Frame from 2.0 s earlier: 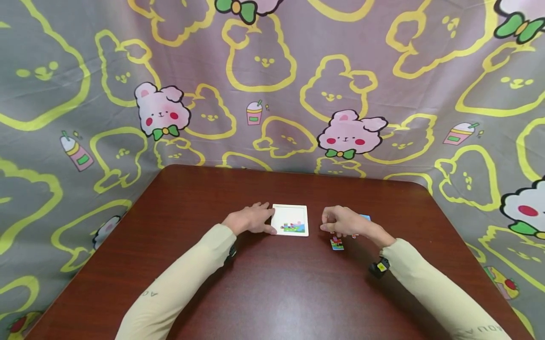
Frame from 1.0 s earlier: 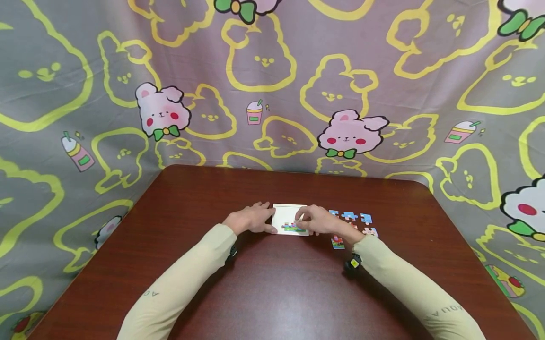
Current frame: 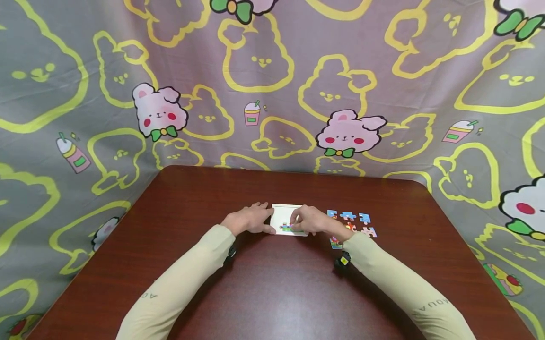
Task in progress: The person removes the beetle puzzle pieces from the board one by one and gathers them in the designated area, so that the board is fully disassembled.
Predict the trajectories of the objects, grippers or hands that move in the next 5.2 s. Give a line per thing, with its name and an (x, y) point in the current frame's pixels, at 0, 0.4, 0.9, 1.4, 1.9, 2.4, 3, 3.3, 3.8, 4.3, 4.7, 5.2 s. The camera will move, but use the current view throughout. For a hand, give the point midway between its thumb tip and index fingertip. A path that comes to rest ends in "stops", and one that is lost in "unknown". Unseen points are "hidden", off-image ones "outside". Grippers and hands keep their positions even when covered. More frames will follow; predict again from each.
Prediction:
green-edged middle puzzle piece: (287, 228) (287, 227) (286, 227) (288, 225) (293, 224) (307, 224) (329, 233) (338, 239) (354, 246) stops
right hand: (291, 229) (292, 229) (292, 228) (294, 225) (301, 225) (314, 226) (333, 233) (342, 237) (355, 243) (358, 245) (346, 238) (321, 228)

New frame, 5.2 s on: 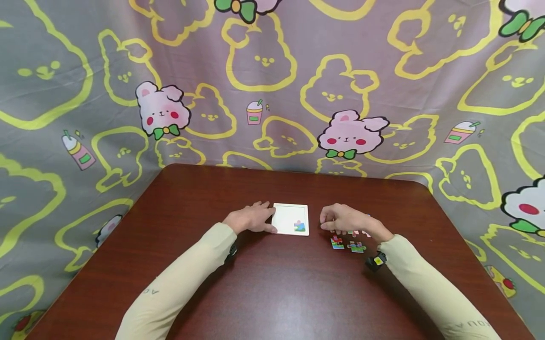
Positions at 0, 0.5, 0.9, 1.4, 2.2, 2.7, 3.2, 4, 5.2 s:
blue and green corner puzzle piece: (300, 227) (300, 227) (299, 226) (299, 225) (298, 224) (308, 221) (322, 227) (346, 238) (373, 247)
right hand: (323, 228) (308, 223) (302, 225) (300, 227) (301, 224) (309, 220) (325, 225) (348, 236) (373, 245)

